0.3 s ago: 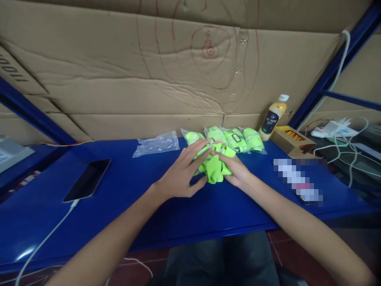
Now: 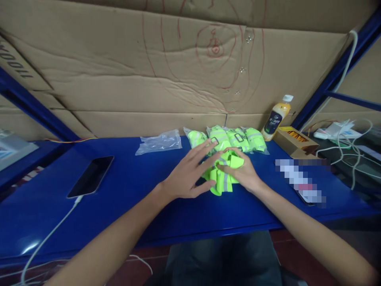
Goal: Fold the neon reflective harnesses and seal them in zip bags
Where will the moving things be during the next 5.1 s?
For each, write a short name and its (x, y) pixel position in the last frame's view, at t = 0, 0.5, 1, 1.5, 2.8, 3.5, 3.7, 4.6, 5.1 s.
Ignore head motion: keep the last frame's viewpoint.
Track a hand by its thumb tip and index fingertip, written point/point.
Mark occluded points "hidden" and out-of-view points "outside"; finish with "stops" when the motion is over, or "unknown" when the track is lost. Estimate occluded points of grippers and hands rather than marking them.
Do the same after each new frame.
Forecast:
loose neon reflective harness: (223, 170) (221, 172) (214, 172) (219, 172) (216, 178) stops
rolled neon reflective harness: (218, 137) (218, 137) (218, 137) (221, 127) (232, 141) (233, 141) (237, 136) (269, 111) (260, 112)
clear zip bag: (217, 137) (217, 137) (217, 137) (220, 127) (222, 144) (219, 145) (216, 141) (222, 141) (225, 142)
left hand: (217, 183)/(224, 152) (221, 181)/(225, 159) (226, 185)/(226, 162) (216, 172)/(219, 155) (210, 161)/(216, 136) (213, 163)/(211, 132) (210, 156)/(204, 134) unknown
right hand: (218, 163)/(223, 151) (227, 162)/(227, 150) (225, 141)/(227, 140) (221, 131)/(227, 123) (220, 158)/(217, 152) (221, 155)/(216, 153) (229, 147)/(228, 140) (269, 119)/(271, 114) (250, 123)/(250, 117)

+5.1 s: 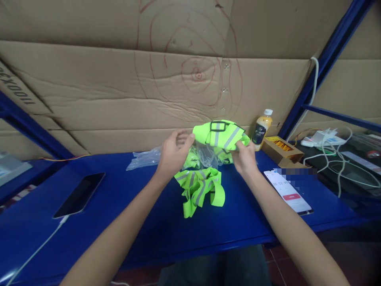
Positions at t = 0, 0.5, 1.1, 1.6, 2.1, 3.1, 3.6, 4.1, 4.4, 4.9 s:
rolled neon reflective harness: (220, 135) (184, 147) (190, 149) (185, 154) (184, 148) (195, 133) (190, 133) (186, 138) (197, 124) (190, 140)
left hand: (195, 134)/(189, 133) (188, 149)/(192, 145) (196, 159)/(190, 148) unknown
right hand: (231, 138)/(233, 132) (196, 173)/(194, 152) (205, 160)/(201, 153) (202, 151)/(202, 142) (200, 145)/(202, 137) (209, 95)/(208, 96) unknown

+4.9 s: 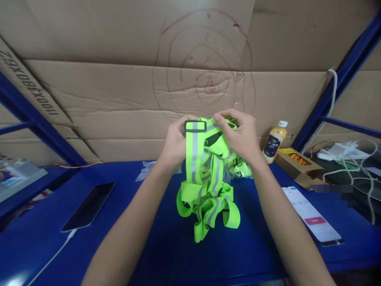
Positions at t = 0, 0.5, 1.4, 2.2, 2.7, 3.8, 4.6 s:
rolled neon reflective harness: (206, 156) (205, 151) (204, 147) (209, 149) (208, 151) (206, 162) (203, 160)
left hand: (212, 130)/(202, 126) (196, 122)/(184, 121) (197, 130)/(195, 110) (182, 126)/(182, 127) (209, 134)/(218, 121) (206, 139)/(207, 133) (199, 136)/(205, 128)
right hand: (212, 117)/(213, 122) (222, 126)/(224, 115) (213, 126)/(218, 129) (225, 121)/(230, 128) (213, 123)/(216, 129) (214, 134)/(204, 134) (213, 132)/(203, 129)

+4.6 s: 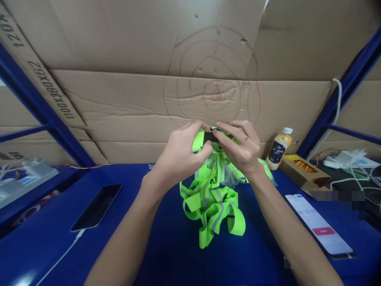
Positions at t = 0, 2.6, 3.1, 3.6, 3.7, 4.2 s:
rolled neon reflective harness: (211, 165) hidden hidden (206, 161) (205, 163) (215, 157)

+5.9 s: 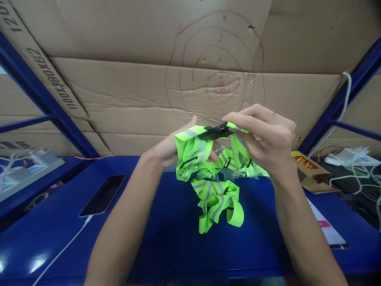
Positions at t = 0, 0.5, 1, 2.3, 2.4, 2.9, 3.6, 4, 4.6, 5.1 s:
rolled neon reflective harness: (211, 151) (209, 148) (214, 146) (211, 140) (212, 150) (214, 143) (216, 146) (211, 151) (220, 146) (215, 143)
left hand: (204, 113)/(218, 143) (216, 145)/(211, 133) (206, 112)/(215, 133) (203, 113)/(212, 126) (212, 125)/(212, 128) (214, 150)/(211, 126) (195, 105)/(212, 117) (207, 123)/(207, 132) (223, 143)/(221, 126) (201, 109)/(212, 130)
right hand: (231, 128)/(217, 125) (220, 148)/(222, 134) (234, 129)/(228, 122) (233, 128)/(215, 117) (227, 132)/(213, 116) (229, 148)/(227, 134) (228, 141)/(227, 128) (229, 133)/(211, 123) (223, 154)/(227, 144) (226, 136)/(214, 129)

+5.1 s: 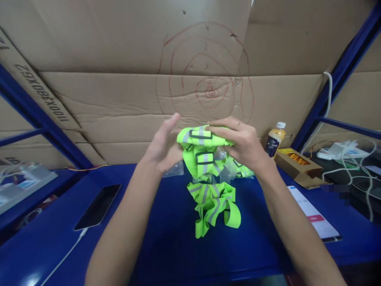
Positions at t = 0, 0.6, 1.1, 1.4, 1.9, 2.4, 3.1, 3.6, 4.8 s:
rolled neon reflective harness: (205, 148) (205, 142) (203, 151) (198, 149) (207, 142) (194, 139) (203, 139) (200, 147) (214, 142)
left hand: (189, 116)/(202, 135) (181, 122)/(190, 122) (189, 108)/(207, 132) (203, 150)/(200, 136) (203, 138)/(207, 135) (190, 128)/(193, 126) (195, 123)/(197, 134) (185, 131)/(184, 145) (188, 139)/(190, 134)
right hand: (217, 140)/(204, 134) (212, 143)/(216, 136) (217, 139)/(204, 133) (207, 159)/(199, 127) (209, 149)/(213, 143) (207, 153)/(193, 131) (197, 149)/(203, 136) (190, 159)/(194, 139) (210, 147)/(210, 132)

